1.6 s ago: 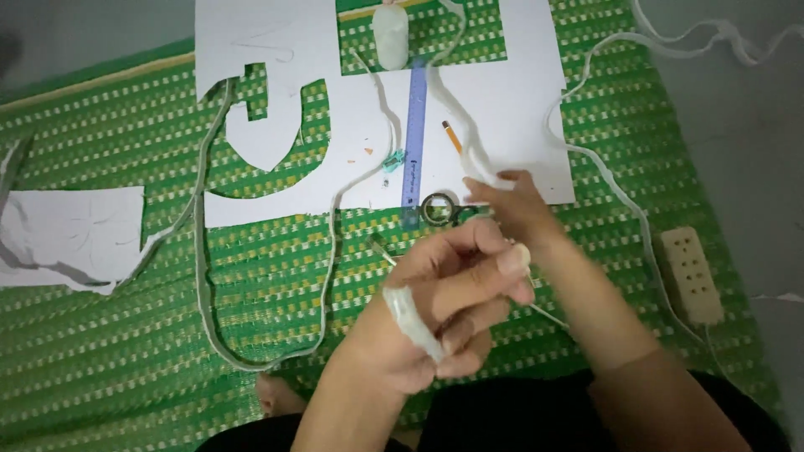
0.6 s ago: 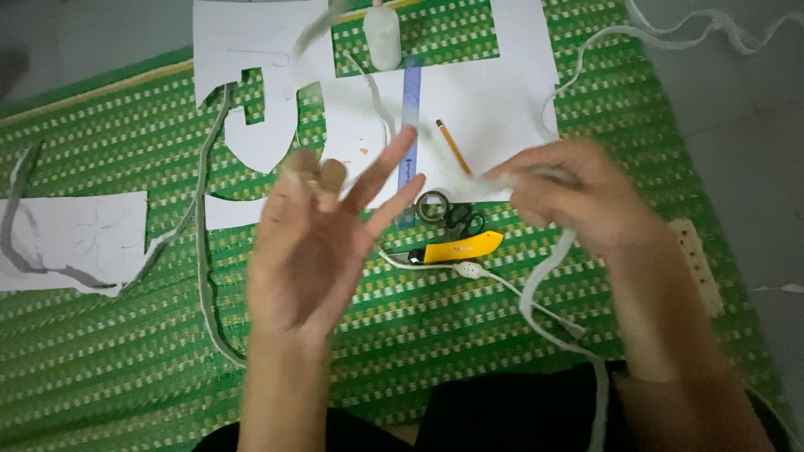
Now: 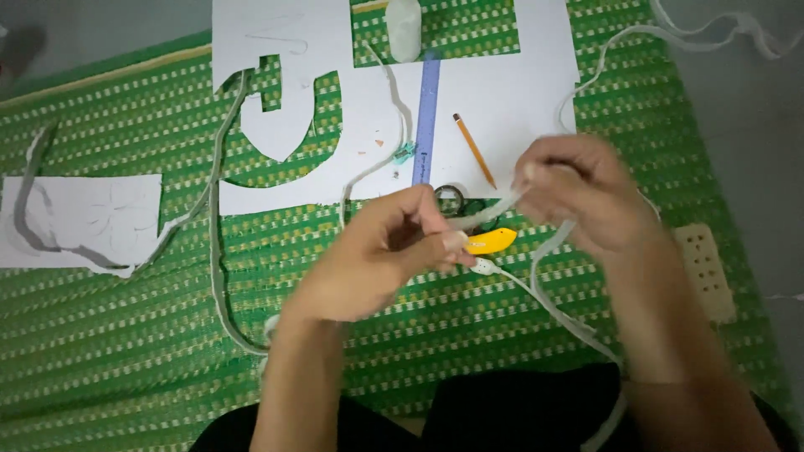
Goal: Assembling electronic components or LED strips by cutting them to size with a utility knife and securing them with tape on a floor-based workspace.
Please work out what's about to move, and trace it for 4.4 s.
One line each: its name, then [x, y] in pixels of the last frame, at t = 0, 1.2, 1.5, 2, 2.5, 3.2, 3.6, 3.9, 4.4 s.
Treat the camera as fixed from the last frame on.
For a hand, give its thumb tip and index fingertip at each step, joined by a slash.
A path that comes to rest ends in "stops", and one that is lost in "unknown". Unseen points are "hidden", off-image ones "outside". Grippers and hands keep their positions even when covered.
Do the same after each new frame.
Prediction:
white LED strip: [500, 208] [359, 167] [340, 151] [369, 156] [329, 133] [551, 136] [437, 150] [338, 106] [327, 107]
glue bottle with red tip: [403, 28] [403, 28] [403, 28] [403, 28] [403, 28] [403, 28] [403, 28] [403, 28] [412, 81]
left hand: [455, 243]/[440, 246] [308, 151]/[329, 155] [278, 143]/[300, 151] [316, 150]/[334, 156] [280, 133]/[300, 151] [435, 208]/[423, 212] [425, 190]/[418, 194] [340, 151]/[335, 166] [329, 148]/[327, 162]
right hand: [534, 178]/[521, 178] [381, 413]/[374, 367] [363, 380]/[331, 334] [387, 376]/[363, 341] [364, 363]/[329, 312] [519, 148]/[501, 154] [520, 134]/[503, 148] [482, 108]/[498, 103] [498, 68]/[518, 87]

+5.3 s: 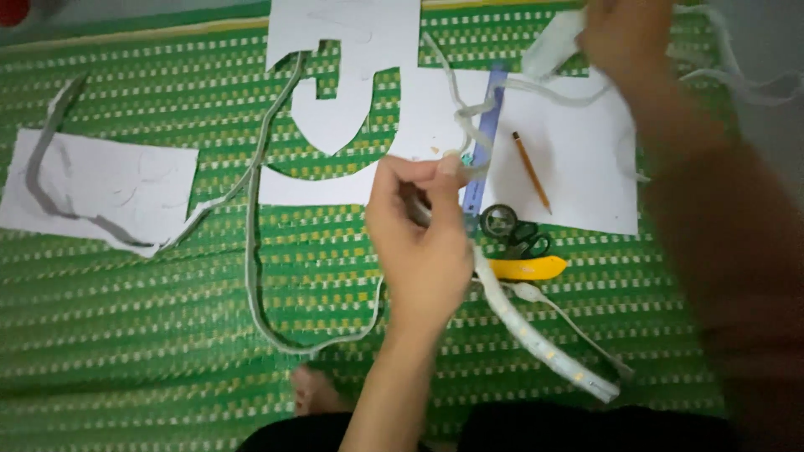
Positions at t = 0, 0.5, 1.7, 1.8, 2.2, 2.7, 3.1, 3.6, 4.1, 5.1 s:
white LED strip: [471, 126] [468, 117] [472, 101] [471, 99] [472, 115] [493, 142] [558, 167] [556, 171] [565, 166] [554, 169]
glue bottle with red tip: [553, 45] [536, 53] [555, 24] [551, 32] [539, 57] stops
small two-pin connector: hidden hidden hidden hidden hidden [501, 180] [511, 209] [578, 256] [613, 298] [593, 289]
left hand: [450, 168]/[443, 180] [450, 167]/[439, 179] [454, 164]/[443, 177] [453, 164]/[441, 176] [451, 164]/[442, 175] [494, 189]/[486, 199] [494, 201]/[507, 205] [559, 250]/[561, 266] [591, 284]/[581, 286] [591, 285]/[572, 291]
right hand: [599, 2]/outside [559, 26]/[566, 38] [549, 29]/outside [545, 42]/[571, 5] [529, 223]/[535, 159] [629, 253]/[584, 240] [688, 276]/[601, 336] [595, 313]/[559, 328] [590, 329]/[552, 278] [595, 289]/[578, 286]

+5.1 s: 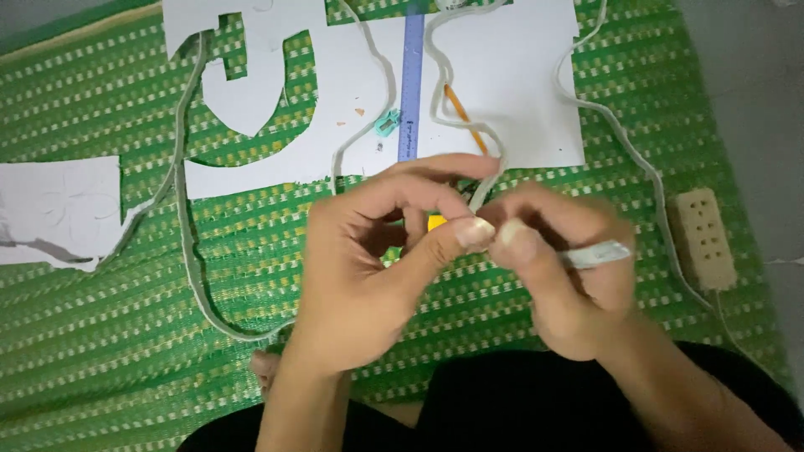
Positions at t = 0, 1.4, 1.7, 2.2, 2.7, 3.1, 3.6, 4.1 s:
white LED strip: [442, 116] [420, 127] [414, 123] [405, 124] [384, 121] [380, 119] [371, 129] [386, 126]
small two-pin connector: [490, 239] [570, 165] [539, 155] [507, 162] [527, 178] [456, 232] [427, 293] [449, 254]
left hand: [478, 235]/[459, 245] [474, 222]/[494, 249] [462, 216]/[460, 264] [454, 198]/[478, 221] [427, 189]/[425, 260] [400, 197]/[395, 248] [381, 202]/[380, 250] [419, 237]/[432, 263]
right hand: [498, 237]/[485, 237] [578, 171]/[549, 187] [558, 178]/[563, 152] [515, 175]/[521, 165] [533, 178]/[539, 168] [472, 235]/[482, 226] [443, 307]/[446, 293] [476, 256]/[484, 224]

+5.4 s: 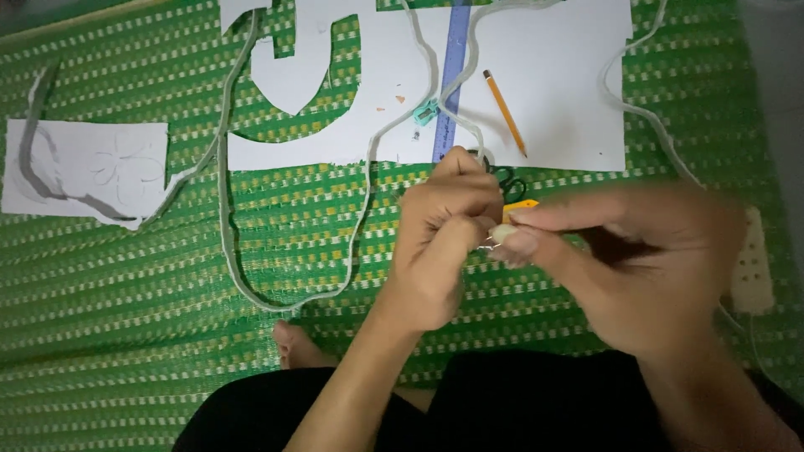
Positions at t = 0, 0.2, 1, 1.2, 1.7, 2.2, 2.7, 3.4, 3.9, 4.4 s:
white LED strip: [445, 105] [444, 107] [446, 110] [446, 110] [448, 107] [447, 111] [447, 114] [448, 112] [467, 97] [497, 88]
small two-pin connector: [492, 240] [493, 240] [497, 237] [507, 241] [499, 252] [499, 252] [494, 248] [494, 245] [559, 211] [550, 220]
left hand: [482, 228]/[499, 248] [481, 226]/[502, 243] [485, 224]/[507, 241] [489, 227]/[510, 246] [491, 242]/[510, 250] [491, 235]/[520, 245] [491, 231]/[527, 237] [491, 226]/[521, 241] [504, 192]/[523, 208] [513, 197]/[536, 201]
right hand: [513, 239]/[533, 216] [511, 235]/[534, 214] [519, 232]/[538, 212] [525, 238]/[544, 214] [514, 249]/[529, 223] [509, 251]/[524, 220] [502, 245]/[519, 218] [509, 244]/[521, 213] [573, 199]/[611, 188] [565, 223]/[594, 221]

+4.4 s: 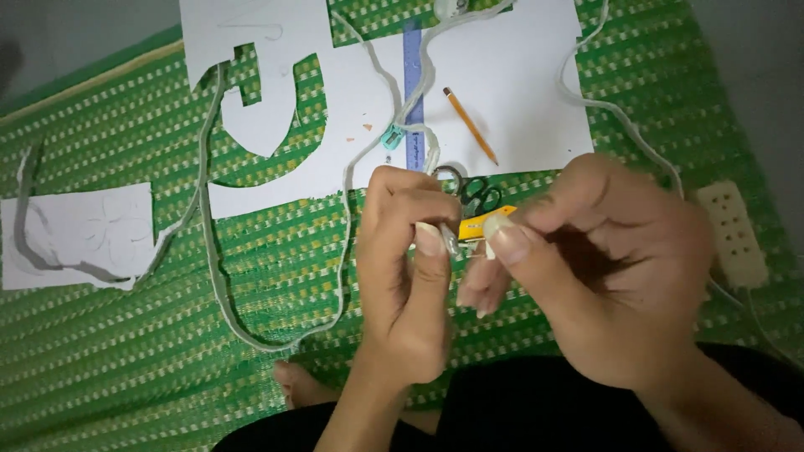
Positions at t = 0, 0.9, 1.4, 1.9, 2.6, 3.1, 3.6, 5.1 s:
white LED strip: [407, 123] [396, 125] [395, 126] [393, 125] [397, 118] [387, 113] [384, 113] [390, 117]
small two-pin connector: [485, 242] [475, 244] [473, 245] [474, 240] [482, 240] [481, 229] [492, 224] [490, 238]
left hand: [436, 228]/[471, 223] [439, 224]/[475, 223] [437, 226]/[471, 222] [442, 225]/[470, 219] [456, 226]/[476, 222] [458, 217]/[474, 221] [460, 216]/[480, 222] [456, 224]/[481, 220]
right hand: [500, 243]/[526, 238] [489, 241]/[521, 241] [488, 242]/[525, 240] [490, 240]/[524, 239] [490, 242]/[526, 242] [496, 232]/[525, 234] [511, 211]/[539, 220] [506, 238]/[534, 232]

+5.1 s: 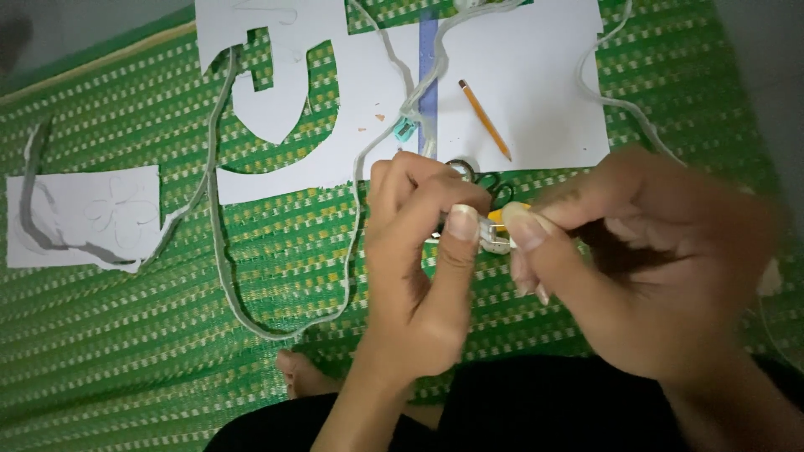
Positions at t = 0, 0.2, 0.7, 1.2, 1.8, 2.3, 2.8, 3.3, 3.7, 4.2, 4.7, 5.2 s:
white LED strip: [410, 107] [409, 107] [404, 106] [409, 107] [405, 106] [399, 108] [396, 105] [391, 110] [388, 109] [392, 101] [381, 109] [383, 111]
small two-pin connector: [505, 232] [503, 233] [506, 238] [506, 241] [508, 243] [502, 238] [496, 225] [490, 230] [494, 231] [494, 250] [481, 261] [479, 269]
left hand: [473, 216]/[498, 214] [473, 216]/[497, 215] [478, 220]/[494, 211] [477, 223]/[497, 224] [476, 224]/[498, 221] [472, 223]/[493, 215] [470, 214]/[490, 213] [466, 216]/[482, 205] [472, 221]/[486, 217] [420, 233]/[457, 233] [436, 245]/[478, 241] [441, 246]/[481, 243]
right hand: [520, 233]/[551, 227] [515, 234]/[552, 230] [522, 233]/[556, 229] [525, 238]/[556, 232] [524, 237]/[559, 231] [511, 228]/[554, 218] [508, 220]/[546, 217] [504, 235]/[518, 232] [508, 246]/[533, 286] [506, 244]/[504, 309] [488, 265]/[469, 282] [485, 273]/[477, 290]

